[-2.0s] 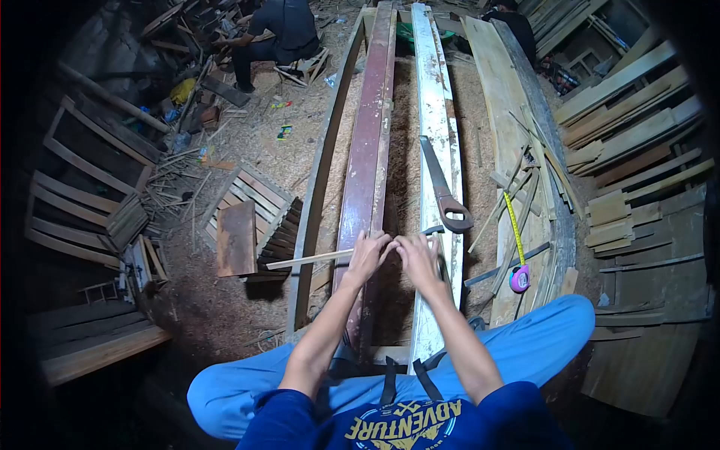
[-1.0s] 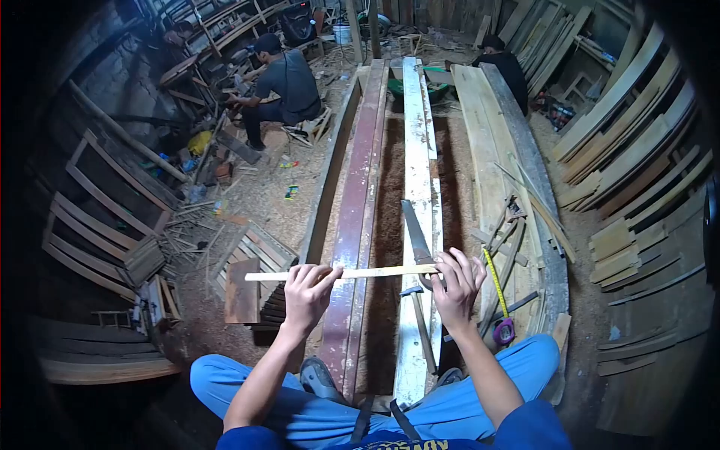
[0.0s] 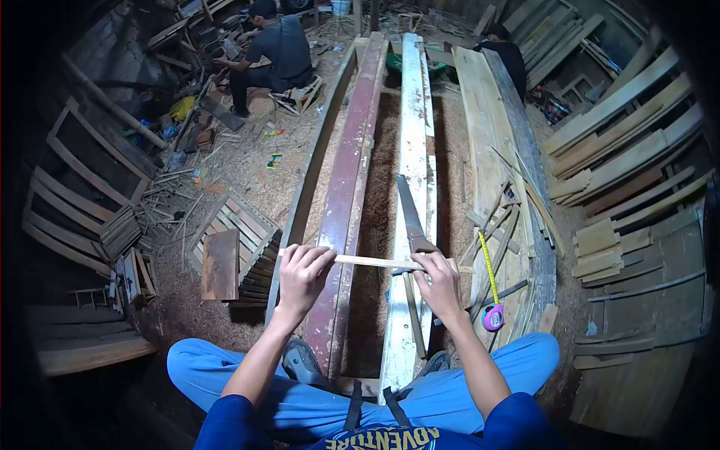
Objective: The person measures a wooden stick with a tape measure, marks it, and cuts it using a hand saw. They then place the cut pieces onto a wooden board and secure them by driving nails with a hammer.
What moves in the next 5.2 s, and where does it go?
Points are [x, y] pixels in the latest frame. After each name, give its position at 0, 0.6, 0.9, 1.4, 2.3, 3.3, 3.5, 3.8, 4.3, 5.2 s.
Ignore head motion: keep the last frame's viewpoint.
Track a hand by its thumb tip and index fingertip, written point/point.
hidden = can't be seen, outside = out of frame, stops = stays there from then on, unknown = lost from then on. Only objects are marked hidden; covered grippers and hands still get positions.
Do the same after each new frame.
thin wooden stick: [376, 262] [384, 266] [386, 270] [421, 277] [458, 273] [334, 274] [337, 276] [337, 284] [332, 289] [341, 291]
pink and teal tape measure: [493, 317] [493, 317] [493, 317] [493, 317] [503, 292] [442, 257] [396, 281] [389, 295] [385, 294] [369, 287]
left hand: [331, 258]/[331, 250] [351, 266]/[356, 252] [361, 273]/[366, 260] [397, 286]/[407, 271] [428, 279]/[444, 266] [312, 285]/[320, 267] [320, 286]/[328, 270] [320, 298]/[326, 279] [314, 297]/[312, 282] [320, 304]/[317, 284]
right hand: [417, 269]/[414, 255] [415, 273]/[414, 258] [414, 277]/[413, 260] [457, 282]/[466, 260] [489, 292]/[516, 279] [432, 260]/[447, 237] [390, 288]/[398, 261] [386, 303]/[388, 277] [385, 300]/[381, 276] [370, 295]/[362, 278]

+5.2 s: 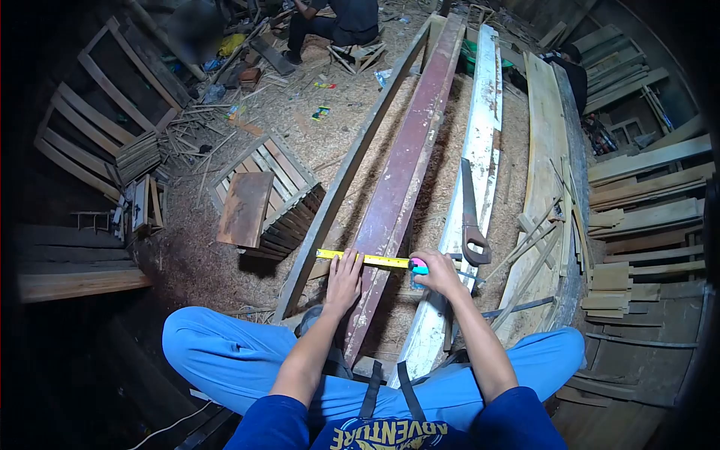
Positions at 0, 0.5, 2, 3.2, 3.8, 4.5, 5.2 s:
thin wooden stick: [385, 264] [390, 265] [398, 264] [396, 263] [396, 264] [394, 263] [400, 262]
pink and teal tape measure: [417, 267] [425, 260] [424, 260] [427, 262] [426, 261] [425, 261] [442, 251]
left hand: [358, 273]/[361, 250] [360, 273]/[364, 251] [383, 288]/[399, 262] [391, 289]/[408, 262] [390, 289]/[407, 262] [391, 287]/[409, 261] [393, 283]/[408, 264]
right hand: [416, 275]/[413, 255] [423, 271]/[424, 248] [424, 269]/[423, 245] [426, 270]/[423, 246] [426, 270]/[422, 246] [426, 270]/[423, 246] [438, 256]/[445, 234]

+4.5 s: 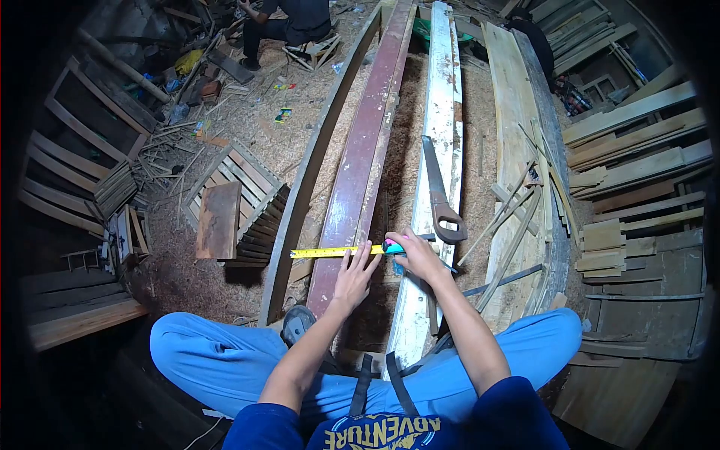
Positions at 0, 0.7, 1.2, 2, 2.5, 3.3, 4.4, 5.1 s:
thin wooden stick: [364, 253] [371, 251] [371, 253] [449, 246] [467, 252] [362, 240] [363, 243] [358, 235]
pink and teal tape measure: [394, 246] [409, 233] [437, 246] [509, 269] [514, 276] [513, 285] stops
hand saw: [439, 192] [439, 192] [439, 192] [439, 192] [439, 192] [439, 192] [441, 190] [393, 220]
left hand: [365, 278]/[379, 249] [367, 273]/[379, 251] [367, 263]/[384, 250] [445, 257]/[462, 243] [463, 262]/[479, 250] [358, 250]/[371, 231] [365, 255]/[378, 236] [357, 248]/[369, 230]
right hand: [397, 256]/[389, 231] [405, 240]/[409, 216] [431, 246]/[444, 227] [514, 264]/[529, 260] [508, 267]/[525, 261] [424, 259]/[432, 237] [430, 226]/[437, 221] [395, 263]/[396, 271]

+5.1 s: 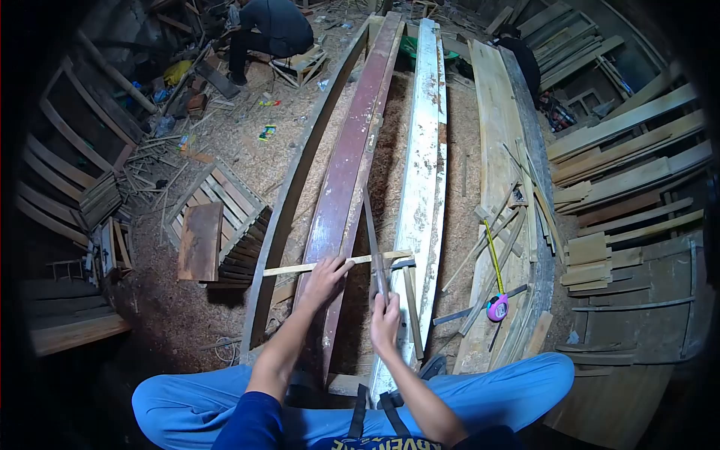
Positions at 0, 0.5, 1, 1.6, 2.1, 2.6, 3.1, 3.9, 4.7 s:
hand saw: [375, 247] [368, 260] [363, 265] [364, 268] [363, 268] [364, 267] [363, 268] [362, 267] [363, 259]
right hand: [378, 292]/[378, 299] [369, 304]/[368, 310] [363, 309]/[362, 316] [362, 308]/[367, 315] [362, 310]/[368, 319] [363, 310]/[367, 321] [362, 310]/[368, 318] [360, 305]/[366, 313] [363, 299]/[368, 308]

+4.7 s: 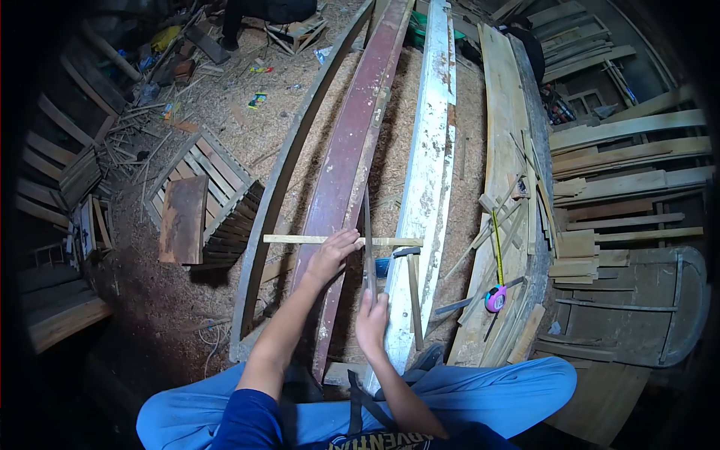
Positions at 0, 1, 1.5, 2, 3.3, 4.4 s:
left hand: [346, 255]/[362, 239] [344, 251]/[360, 238] [347, 250]/[360, 239] [346, 251]/[360, 240] [356, 242]/[359, 227] [356, 244]/[360, 228]
right hand: [368, 291]/[372, 299] [369, 294]/[373, 304] [371, 284]/[376, 291] [378, 294]/[383, 301] [372, 279]/[373, 284] [370, 283]/[372, 284]

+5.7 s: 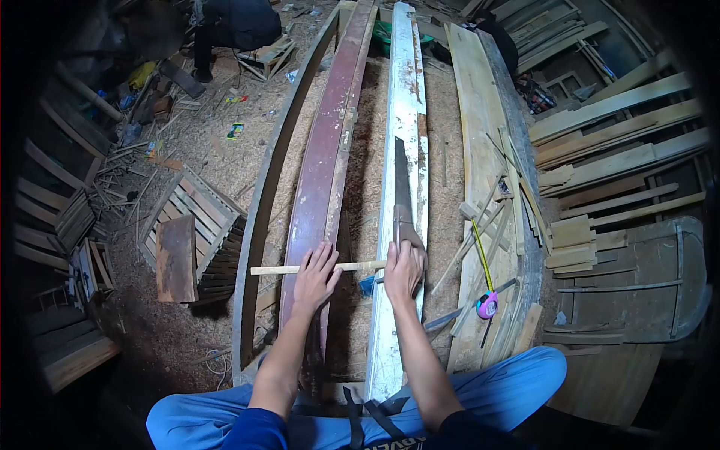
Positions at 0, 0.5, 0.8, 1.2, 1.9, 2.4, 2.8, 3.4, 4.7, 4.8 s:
thin wooden stick: [330, 268] [331, 266] [332, 266] [329, 268] [323, 267] [319, 268] [328, 271] [330, 285] [329, 291] [329, 291]
hand saw: [404, 202] [402, 197] [402, 197] [402, 197] [402, 197] [402, 194] [413, 225] [355, 293] [355, 301] [355, 305]
wooden-handled hammer: [391, 304] [391, 304] [396, 307] [390, 312] [318, 186] [320, 203] stops
left hand: [340, 266]/[335, 249] [340, 266]/[334, 251] [339, 266]/[336, 250] [330, 262]/[327, 246] [304, 258]/[297, 235] [307, 258]/[301, 235] [317, 265]/[312, 242] [327, 284]/[321, 260] [330, 261]/[311, 242] [327, 262]/[310, 242]
right hand: [391, 241]/[398, 247] [399, 259]/[414, 246] [389, 309]/[402, 295] [383, 311]/[394, 302] [309, 192]/[321, 171] [387, 230]/[407, 214] [401, 259]/[417, 244] [356, 334]/[367, 319] [351, 334]/[364, 327] [349, 339]/[363, 332]

